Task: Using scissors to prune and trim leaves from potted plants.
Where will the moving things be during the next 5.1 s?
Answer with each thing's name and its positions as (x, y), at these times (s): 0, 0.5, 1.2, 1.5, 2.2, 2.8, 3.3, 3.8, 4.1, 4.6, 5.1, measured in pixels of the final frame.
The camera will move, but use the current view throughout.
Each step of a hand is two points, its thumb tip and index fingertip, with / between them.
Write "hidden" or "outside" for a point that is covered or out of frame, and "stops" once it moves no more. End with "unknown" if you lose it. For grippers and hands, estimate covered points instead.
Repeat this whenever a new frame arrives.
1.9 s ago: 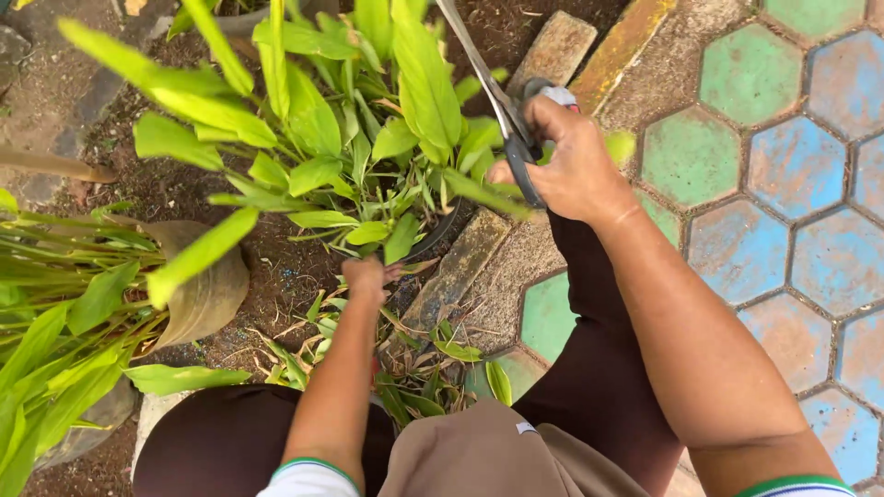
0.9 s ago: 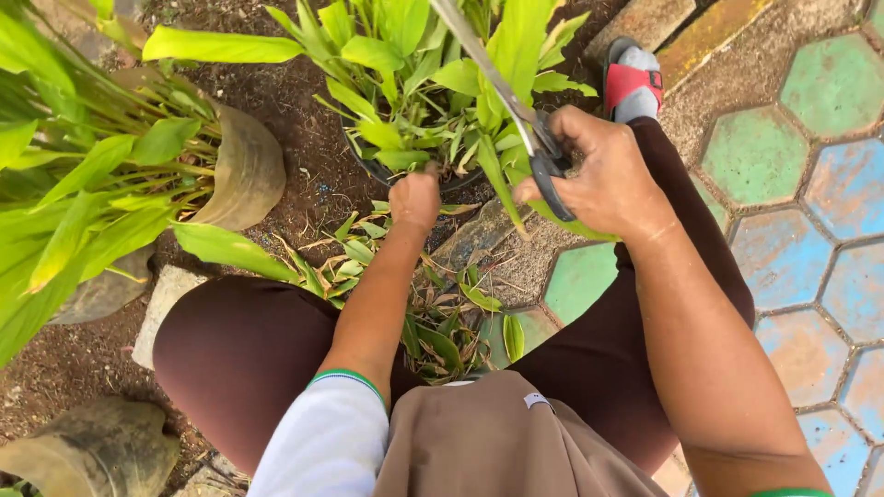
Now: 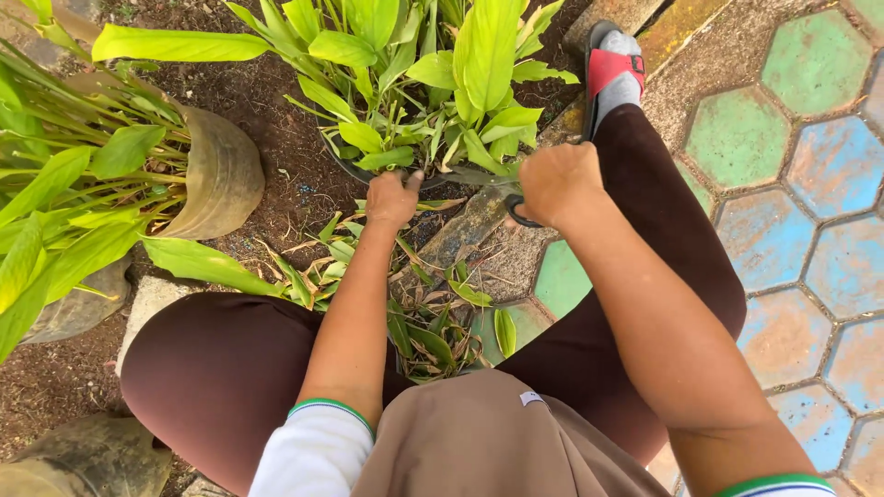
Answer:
black-handled scissors: (500, 184) (486, 182) (465, 181) (468, 183) (462, 182) (500, 171) (506, 169) (509, 165) (504, 164) (518, 144) (521, 142)
left hand: (413, 175)/(407, 182) (420, 179)/(423, 186) (423, 179)/(428, 191) (426, 184)/(429, 189) (426, 178)/(431, 191) (464, 278)/(455, 278) (421, 176)/(418, 170) (414, 180)/(418, 175) (447, 188)/(449, 187) (436, 155)/(433, 133) (421, 146)/(418, 134)
right hand: (518, 224)/(546, 194) (497, 226)/(529, 194) (497, 194)/(499, 193) (494, 207)/(509, 192) (485, 212)/(506, 189) (509, 196)/(532, 167) (508, 197)/(543, 164) (510, 197)/(545, 162) (506, 195)/(542, 157) (516, 180)/(560, 153) (514, 178)/(559, 151)

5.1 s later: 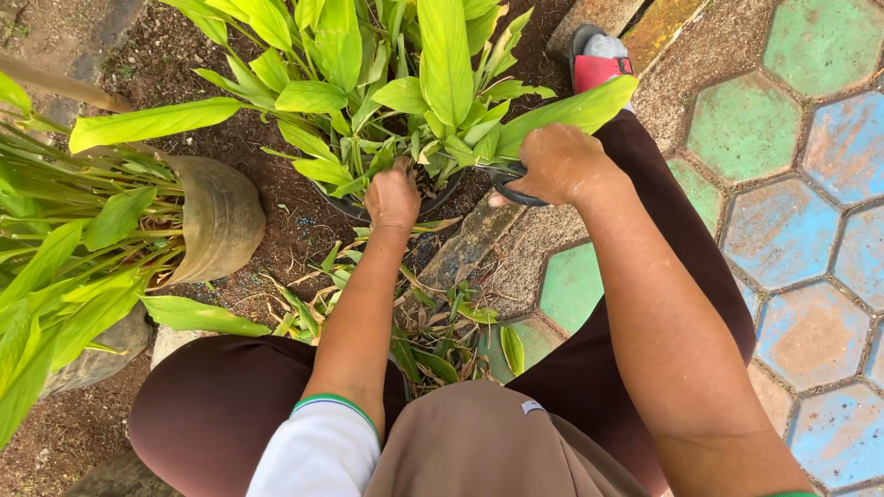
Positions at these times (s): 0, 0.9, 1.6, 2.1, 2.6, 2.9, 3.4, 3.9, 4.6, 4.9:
black-handled scissors: (497, 171) (492, 201) (488, 195) (487, 196) (485, 202) (492, 200) (483, 201) (484, 199) (475, 154) (475, 176)
left hand: (409, 176)/(405, 164) (424, 251)/(429, 248) (416, 202)/(418, 204) (476, 263)/(463, 268) (398, 206)/(393, 218) (396, 215)/(395, 215) (424, 214)/(417, 224) (434, 232)/(438, 233) (372, 229)/(367, 230) (336, 208)/(339, 209)
right hand: (493, 208)/(539, 176) (496, 243)/(533, 196) (494, 236)/(533, 190) (493, 233)/(525, 187) (496, 231)/(524, 192) (495, 236)/(526, 190) (491, 238)/(523, 189) (492, 235)/(521, 189) (499, 201)/(518, 187) (493, 219)/(527, 198)

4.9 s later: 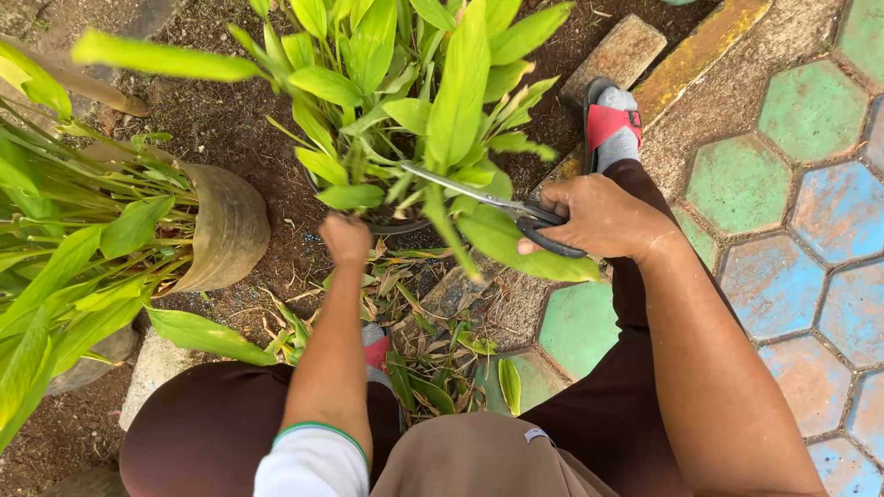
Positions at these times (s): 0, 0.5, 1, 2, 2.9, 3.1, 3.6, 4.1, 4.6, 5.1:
black-handled scissors: (503, 204) (484, 204) (426, 186) (369, 170) (518, 81) (505, 144) (506, 160) (494, 153) (464, 180) (423, 201)
left hand: (348, 223)/(351, 225) (288, 197)/(287, 191) (330, 158)/(340, 140) (226, 139)/(206, 157) (426, 156)/(422, 145) (398, 189)/(396, 178) (385, 143)/(383, 146) (377, 154)/(378, 153) (342, 148)/(339, 150) (338, 143)/(334, 146)
right hand: (520, 247)/(551, 228) (518, 268)/(535, 249) (469, 241)/(430, 240) (385, 232)/(440, 190) (514, 166)/(571, 139) (516, 196)/(576, 158) (525, 213)/(575, 170) (517, 213)/(565, 163) (471, 220)/(508, 173) (413, 203)/(428, 168)

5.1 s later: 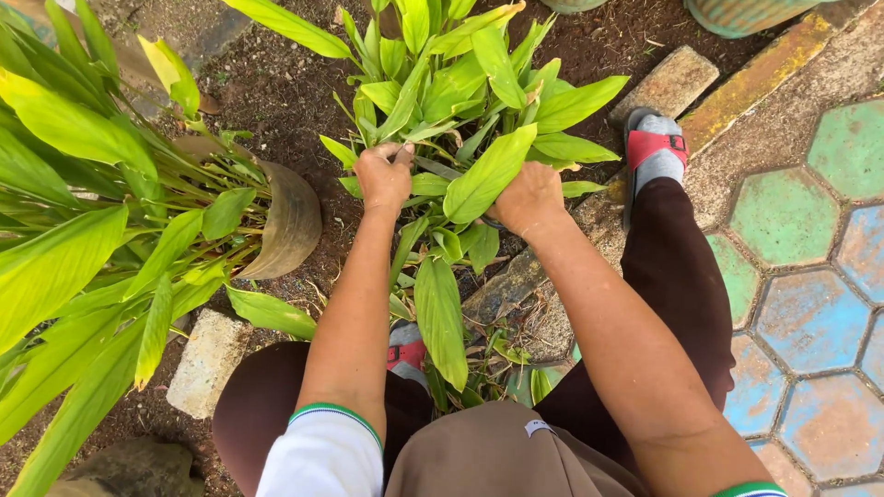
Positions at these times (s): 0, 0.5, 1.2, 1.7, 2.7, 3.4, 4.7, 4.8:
black-handled scissors: (486, 210) (525, 191) (598, 155) (496, 185) (521, 164) (589, 167) (617, 167) (609, 172)
left hand: (409, 147)/(404, 149) (485, 122)/(490, 119) (472, 137)/(469, 137) (405, 175)/(399, 154) (445, 155)/(434, 121) (490, 173)/(494, 130) (459, 198)/(456, 174) (458, 194)/(461, 174)
right hand: (477, 210)/(494, 179) (526, 207)/(552, 171) (605, 206)/(656, 178) (501, 231)/(542, 197) (532, 203)/(570, 190) (596, 216)/(644, 198) (619, 222)/(674, 202) (614, 225)/(668, 204)

